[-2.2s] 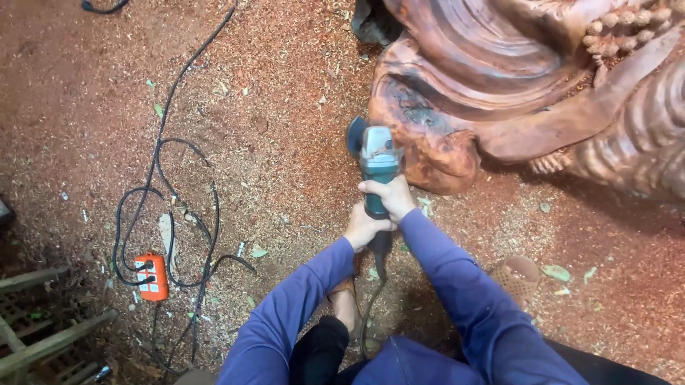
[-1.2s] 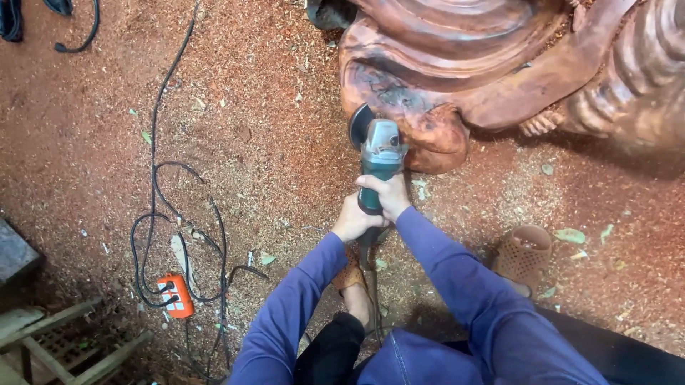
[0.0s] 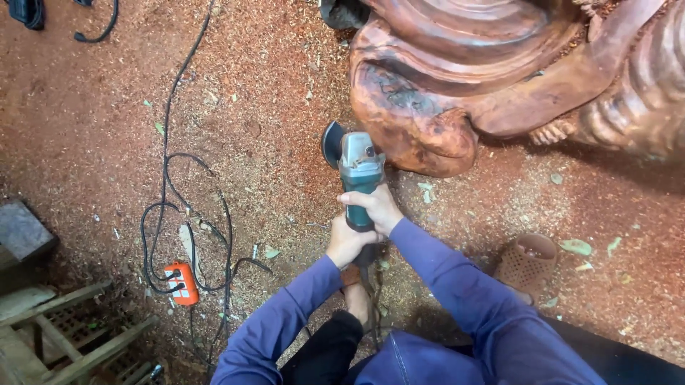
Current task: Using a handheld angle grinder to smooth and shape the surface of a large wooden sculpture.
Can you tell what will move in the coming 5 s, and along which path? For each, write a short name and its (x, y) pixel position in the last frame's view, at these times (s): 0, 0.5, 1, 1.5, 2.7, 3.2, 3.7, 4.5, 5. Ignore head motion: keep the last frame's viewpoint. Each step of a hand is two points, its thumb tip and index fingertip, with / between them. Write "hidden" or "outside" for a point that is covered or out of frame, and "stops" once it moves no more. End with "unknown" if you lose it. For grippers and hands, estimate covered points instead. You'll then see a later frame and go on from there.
teal angle grinder: (361, 176) (365, 140) (366, 118) (375, 127) (358, 104) (340, 101) (339, 100) (334, 96) (339, 101)
left hand: (382, 237)/(370, 221) (392, 207)/(382, 191) (401, 190)/(391, 175) (420, 190)/(403, 175) (393, 152)/(385, 143) (367, 137)/(355, 135) (369, 131)/(354, 129) (366, 132)/(353, 131) (379, 141)/(366, 133)
right hand: (337, 199)/(349, 183) (339, 167)/(355, 150) (344, 153)/(359, 138) (354, 161)/(366, 142) (336, 136)/(352, 118) (322, 134)/(334, 116) (323, 135)/(336, 116) (311, 128)/(320, 107) (316, 137)/(330, 115)

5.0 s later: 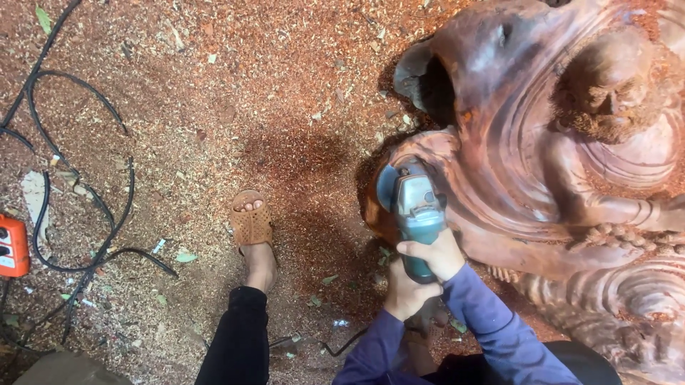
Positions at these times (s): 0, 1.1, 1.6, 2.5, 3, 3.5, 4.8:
left hand: (448, 290)/(434, 269) (439, 283)/(432, 258) (440, 283)/(429, 254) (438, 287)/(431, 262) (435, 284)/(429, 261) stops
right hand: (388, 248)/(404, 227) (411, 249)/(412, 216) (415, 250)/(414, 218) (408, 250)/(411, 217) (408, 247)/(409, 217) (411, 249)/(412, 218) (404, 246)/(408, 218)

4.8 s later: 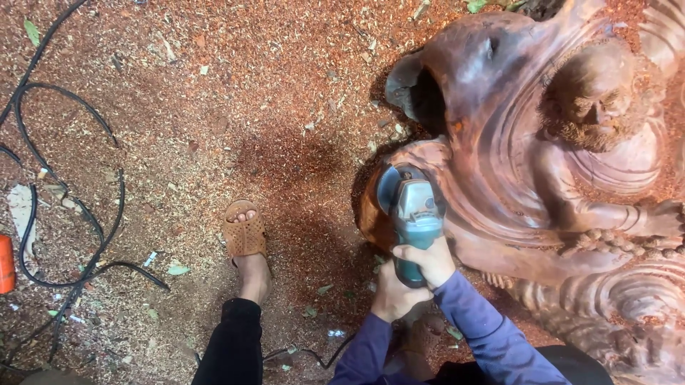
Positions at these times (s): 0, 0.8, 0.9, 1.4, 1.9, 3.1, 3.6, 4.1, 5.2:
teal angle grinder: (417, 227) (424, 230) (426, 231) (416, 226) (417, 226) (418, 256) (426, 245) (432, 241) (436, 243)
left hand: (430, 291)/(427, 266) (431, 288)/(415, 252) (431, 288)/(415, 252) (430, 290)/(426, 267) (428, 289)/(424, 264) (423, 317)/(405, 290) (430, 308)/(420, 288) (434, 311)/(427, 293) (440, 308)/(426, 290)
right hand: (401, 252)/(404, 223) (411, 256)/(406, 226) (412, 257)/(406, 226) (400, 251)/(403, 222) (401, 253)/(403, 219) (390, 278)/(404, 253) (405, 264)/(411, 247) (407, 268)/(414, 249) (404, 264)/(419, 235)

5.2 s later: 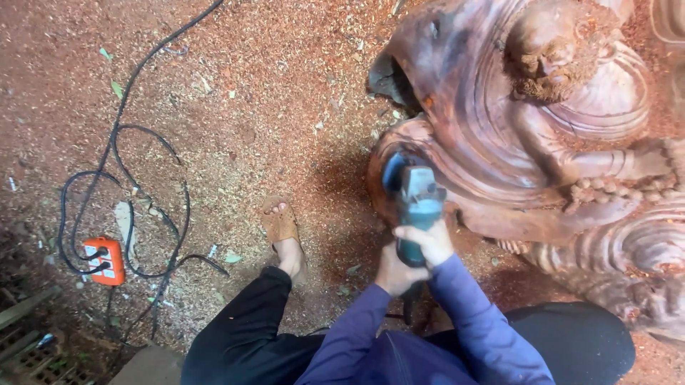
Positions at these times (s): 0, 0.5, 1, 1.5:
left hand: (433, 271)/(419, 256) (424, 267)/(415, 257) (425, 270)/(417, 252) (419, 270)/(416, 251)
right hand: (386, 229)/(403, 204) (384, 228)/(398, 214) stops

